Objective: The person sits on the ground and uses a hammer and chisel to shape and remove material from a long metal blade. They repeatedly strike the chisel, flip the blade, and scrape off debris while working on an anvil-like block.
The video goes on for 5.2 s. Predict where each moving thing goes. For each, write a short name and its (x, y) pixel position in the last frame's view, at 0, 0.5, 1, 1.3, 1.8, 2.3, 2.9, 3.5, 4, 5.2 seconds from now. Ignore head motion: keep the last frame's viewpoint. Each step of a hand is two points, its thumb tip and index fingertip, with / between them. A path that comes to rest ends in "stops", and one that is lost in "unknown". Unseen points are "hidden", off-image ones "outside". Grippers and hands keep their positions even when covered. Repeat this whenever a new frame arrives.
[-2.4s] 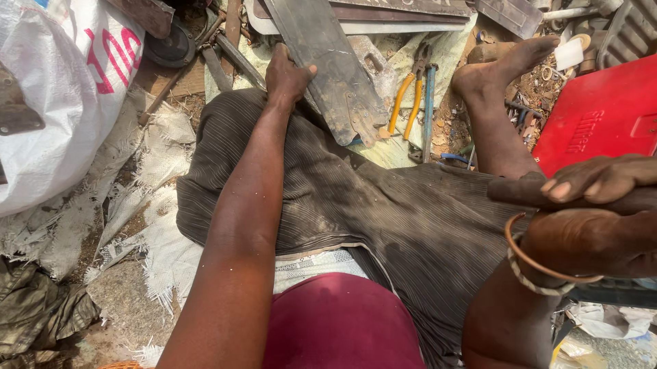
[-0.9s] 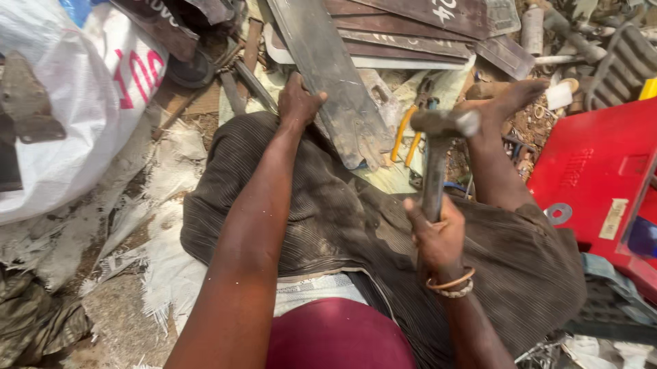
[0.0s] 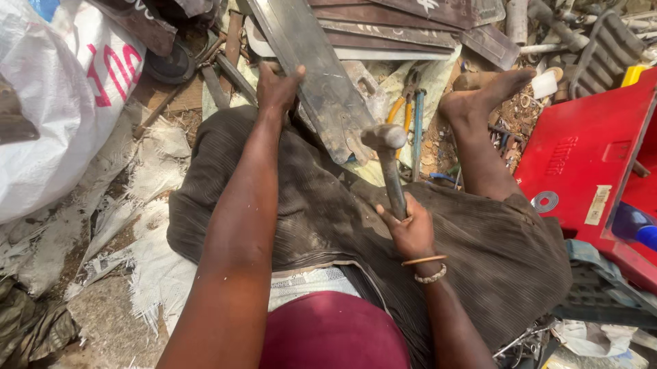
long grey metal blade: (311, 62) (318, 80) (321, 75) (317, 74) (314, 69) (314, 78) (312, 70) (315, 79) (315, 76) (311, 20)
steel hammer: (392, 179) (436, 180) (377, 167) (540, 211) (520, 138) (428, 161) (474, 146) (465, 154) (418, 174) (391, 202)
steel chisel: (236, 78) (236, 78) (236, 78) (236, 78) (236, 78) (236, 78) (236, 78) (236, 78) (236, 78) outside
left hand: (301, 66)/(280, 61) (304, 77)/(273, 58) (302, 76)/(270, 59) (297, 73)/(269, 58) (297, 73)/(270, 59) (295, 71)/(270, 58) (296, 70)/(273, 59) (298, 78)/(275, 69) (282, 63)/(269, 66) (240, 30)/(231, 33)
right hand: (376, 201)/(391, 207) (412, 208)/(416, 214) (361, 191)/(370, 197) (542, 179)/(544, 187) (458, 188)/(465, 199) (404, 205)/(412, 215) (433, 199)/(442, 207) (420, 199)/(428, 211) (396, 197)/(403, 200) (348, 108)/(369, 77)

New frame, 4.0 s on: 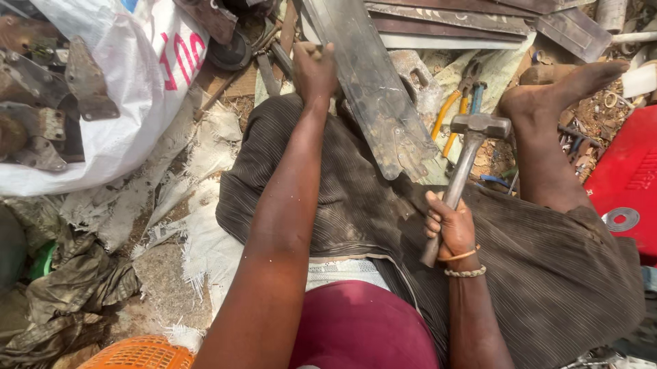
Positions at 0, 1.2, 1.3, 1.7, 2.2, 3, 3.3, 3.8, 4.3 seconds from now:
long grey metal blade: (359, 67) (361, 6) (358, 4) outside stops
steel hammer: (461, 176) (428, 203) (428, 203) (428, 203) (430, 188) (553, 136) (601, 115) (624, 82) (604, 63)
steel chisel: (283, 59) outside outside outside outside (447, 14) (441, 25) (443, 16) (444, 11)
left hand: (327, 53)/(314, 56) (288, 20)/(279, 23) (309, 6)/(297, 3) (444, 41)/(443, 38) (436, 40)/(438, 37) (438, 66)/(441, 57) (436, 73)/(441, 59) (437, 65)/(438, 49) (434, 57)/(441, 52)
right hand: (434, 198)/(441, 202) (390, 101)/(416, 69) (390, 105)/(414, 70) (402, 114)/(431, 78) (420, 190)/(445, 183) (527, 164)/(529, 161) (639, 138)/(602, 122) outside (615, 20)/(600, 43)

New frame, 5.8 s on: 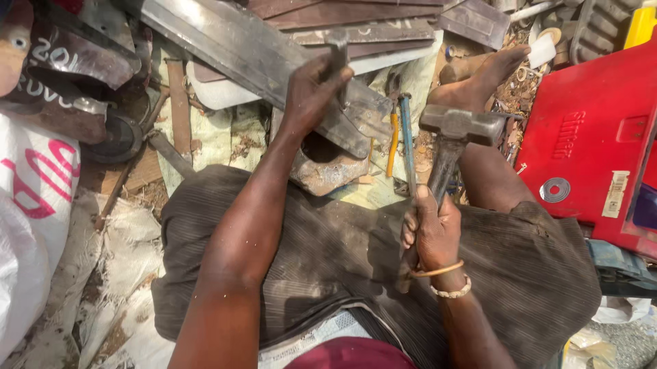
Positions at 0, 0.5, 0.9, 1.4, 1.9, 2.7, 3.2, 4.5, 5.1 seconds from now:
long grey metal blade: (241, 53) (241, 53) (236, 41) (236, 48) (234, 42) (225, 49) stops
steel hammer: (439, 179) (384, 246) (384, 246) (384, 246) (384, 246) (384, 246) (452, 206) (604, 157) (387, 240)
steel chisel: (338, 62) (292, 35) (302, 35) (332, 43) (374, 77) (373, 87) (369, 91) (368, 94) (308, 46)
left hand: (346, 77)/(340, 64) (301, 34)/(308, 47) (311, 33)/(315, 36) (344, 52)/(342, 47) (379, 99)/(378, 81) (376, 105)/(379, 88) (372, 109)/(373, 88) (370, 114)/(370, 93) (325, 46)/(328, 52)
right hand: (417, 193)/(416, 209) (394, 174)/(413, 152) (358, 145)/(363, 122) (367, 145)/(370, 125) (364, 143)/(366, 123) (367, 171)/(384, 146) (433, 208)/(430, 207) (474, 82)/(477, 91) (383, 221)/(390, 222)

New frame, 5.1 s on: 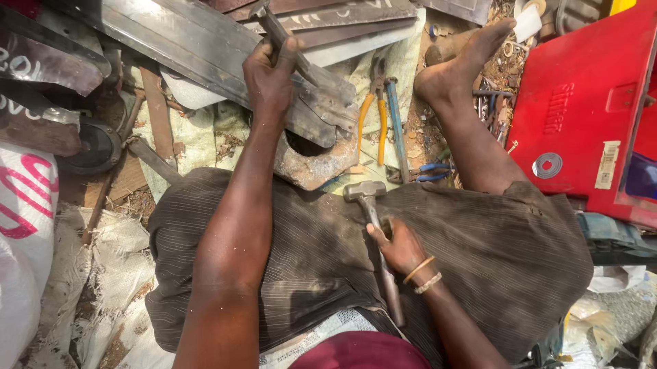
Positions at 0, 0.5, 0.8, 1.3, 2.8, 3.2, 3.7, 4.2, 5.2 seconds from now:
long grey metal blade: (200, 43) (199, 40) (215, 44) (253, 48) stops
steel hammer: (378, 236) (373, 239) (373, 239) (376, 243) hidden (607, 126) (542, 127) (415, 186) (377, 251)
steel chisel: (282, 43) (303, 45) (335, 59) (344, 66) (358, 81) (352, 76) (360, 104) (350, 108) (343, 183)
left hand: (300, 42)/(304, 48) (314, 55)/(313, 51) (342, 80)/(338, 64) (348, 89)/(346, 70) (352, 99)/(351, 75) (354, 104)/(351, 80) (350, 113)/(352, 95) (353, 102)/(353, 86) (308, 63)/(308, 65)
right hand: (373, 217)/(380, 217) (347, 118)/(355, 102) (347, 118)/(357, 102) (371, 224)/(379, 210) (406, 56)/(486, 25) (440, 86)/(452, 77) (432, 129)/(444, 124) (394, 206)/(406, 206) (444, 175)/(450, 169)

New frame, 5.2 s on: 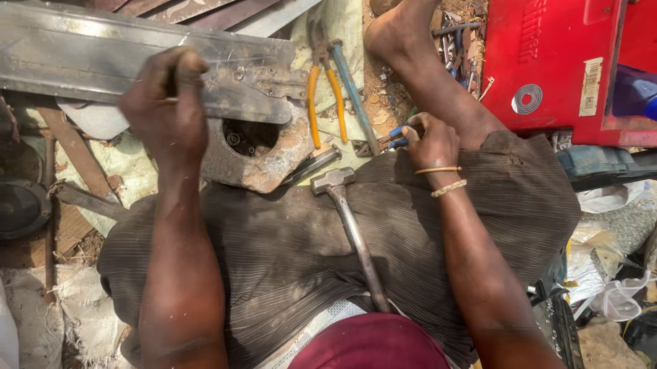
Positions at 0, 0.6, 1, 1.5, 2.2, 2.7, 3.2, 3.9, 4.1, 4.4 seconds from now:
green and yellow screwdriver: hidden (419, 124) (381, 112) (384, 129) (397, 131) (397, 131) (397, 131) (371, 136) (397, 151) (421, 158)
left hand: (190, 63)/(196, 63) (111, 65)/(121, 67) (89, 80)/(89, 75) outside/(8, 90) (23, 72)/(35, 60) (51, 66)/(59, 65) (41, 84)/(45, 81) (27, 87)/(28, 92) (22, 92)/(24, 91) (56, 90)/(65, 91)
right hand: (400, 136)/(406, 128) (411, 145)/(422, 139) (380, 133)/(384, 122) (401, 115)/(422, 101) (419, 119)/(428, 119) (485, 291)/(487, 259) (373, 237)/(365, 231) (374, 152)/(384, 134) (400, 169)/(404, 163) (418, 170)/(422, 167)

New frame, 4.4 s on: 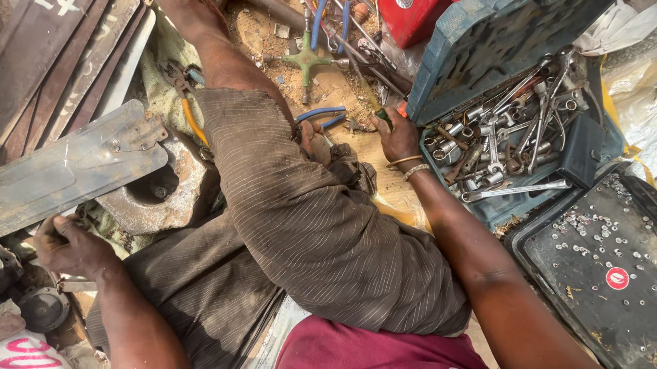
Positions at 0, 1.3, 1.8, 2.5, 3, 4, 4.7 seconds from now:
long grey metal blade: (67, 169) (67, 169) (67, 169) (67, 169) (67, 169) (66, 200) (83, 176)
green and yellow screwdriver: (374, 103) (518, 86) (280, 71) (291, 66) stops
blue-handled screwdriver: hidden hidden hidden hidden hidden (255, 175) (215, 129)
left hand: (59, 218)/(64, 216) (264, 201)/(255, 212) (235, 208)/(230, 204) (248, 203)/(233, 196) (247, 204)/(235, 199) (176, 160)/(144, 150) (187, 147)/(133, 130)
right hand: (373, 118)/(382, 109) (515, 104)/(493, 101) (274, 101)/(276, 84) (266, 135)/(267, 122) (259, 146)/(259, 131) (230, 170)/(227, 154) (215, 138)/(218, 124)

